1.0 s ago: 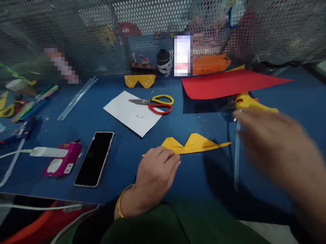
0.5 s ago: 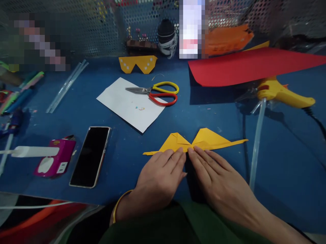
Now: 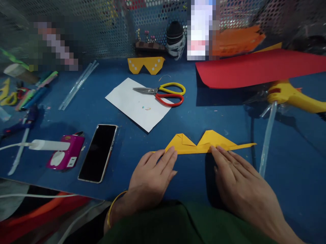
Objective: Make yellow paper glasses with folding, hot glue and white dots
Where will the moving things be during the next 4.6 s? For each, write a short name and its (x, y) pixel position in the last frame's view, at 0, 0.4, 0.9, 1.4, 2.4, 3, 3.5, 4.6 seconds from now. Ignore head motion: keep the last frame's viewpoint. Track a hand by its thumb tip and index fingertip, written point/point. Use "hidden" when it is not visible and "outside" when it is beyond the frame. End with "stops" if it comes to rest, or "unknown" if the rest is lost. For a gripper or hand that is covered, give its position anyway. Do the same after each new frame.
plain yellow folded paper glasses: (197, 148) (198, 150) (198, 150) (213, 154) (185, 136) (199, 147) (197, 146) (216, 141)
left hand: (175, 167)/(177, 153) (170, 164)/(168, 153) (170, 165)/(170, 153) (178, 164)/(180, 154) (185, 130)/(184, 132) (198, 142)/(194, 147) (195, 140)/(195, 149) (166, 124)/(167, 135)
right hand: (220, 168)/(211, 150) (221, 165)/(224, 146) (218, 166)/(222, 145) (221, 168)/(219, 147) (207, 164)/(199, 160) (221, 140)/(215, 149) (230, 138)/(223, 151) (241, 131)/(235, 140)

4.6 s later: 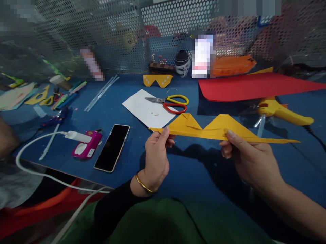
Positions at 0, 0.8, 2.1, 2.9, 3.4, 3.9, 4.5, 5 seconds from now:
plain yellow folded paper glasses: (203, 133) (192, 142) (198, 150) stops
left hand: (171, 124)/(171, 134) (193, 136)/(193, 143) (191, 176)/(196, 175) (196, 177)/(195, 178) (196, 170)/(192, 172) (198, 170)/(190, 174) (191, 167)/(191, 167) (195, 183)/(200, 169)
right hand: (226, 132)/(225, 141) (223, 164)/(222, 169) (203, 182)/(194, 178) (203, 177)/(202, 179) (201, 172)/(204, 177) (200, 171)/(207, 178) (199, 172)/(208, 178) (206, 172)/(208, 177)

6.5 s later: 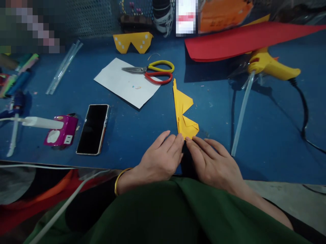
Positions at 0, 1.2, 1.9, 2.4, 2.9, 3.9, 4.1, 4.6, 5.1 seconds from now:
plain yellow folded paper glasses: (181, 115) (180, 115) (180, 115) (180, 115) (174, 113) (188, 126) (185, 130) stops
left hand: (184, 152)/(185, 139) (181, 151)/(183, 139) (180, 150)/(183, 139) (180, 140)/(178, 133) (168, 135)/(171, 133) (169, 138)/(171, 133) (182, 153)/(184, 150) (183, 152)/(180, 154) (179, 149)/(178, 149)
right hand: (195, 153)/(188, 142) (192, 154)/(184, 141) (195, 152)/(187, 142) (201, 149)/(196, 137) (210, 149)/(210, 134) (204, 161)/(195, 156) (195, 159)/(188, 155) (193, 156)/(188, 155) (191, 148)/(192, 152)

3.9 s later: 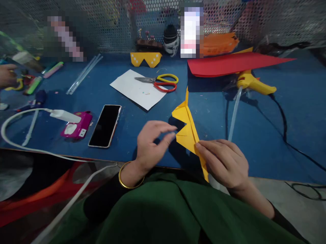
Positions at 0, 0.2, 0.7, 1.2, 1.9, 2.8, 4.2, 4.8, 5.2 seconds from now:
left hand: (173, 132)/(175, 129) (184, 148)/(186, 146) (184, 147)/(182, 150) (181, 146)/(180, 146) (181, 142)/(178, 148) (183, 153)/(183, 147) (183, 161)/(183, 146) (181, 161)/(180, 147) (187, 162)/(190, 147)
right hand: (202, 153)/(195, 148) (195, 153)/(189, 149) (193, 153)/(189, 152) (191, 146)/(192, 150) (189, 143)/(192, 148) (195, 150)/(185, 136) (198, 153)/(188, 136) stops

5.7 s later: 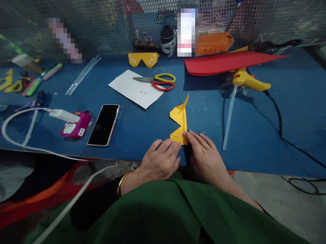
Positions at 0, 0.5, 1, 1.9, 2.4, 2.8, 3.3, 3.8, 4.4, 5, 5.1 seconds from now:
left hand: (179, 156)/(181, 144) (187, 161)/(187, 145) (179, 157)/(181, 145) (184, 160)/(183, 143) (184, 159)/(182, 144) (182, 158)/(182, 145) (180, 156)/(181, 146) (179, 154)/(183, 143) (179, 155)/(183, 142) (172, 156)/(176, 145) (172, 156)/(176, 145)
right hand: (194, 151)/(184, 134) (194, 151)/(184, 134) (194, 152)/(184, 134) (194, 156)/(184, 142) stops

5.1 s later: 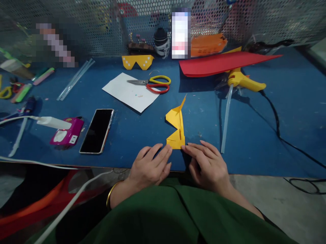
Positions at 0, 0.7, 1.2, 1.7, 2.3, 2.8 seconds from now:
left hand: (170, 161)/(173, 149) (172, 161)/(175, 150) (171, 160)/(175, 151) (180, 162)/(182, 147) (169, 161)/(172, 150) (178, 156)/(179, 147)

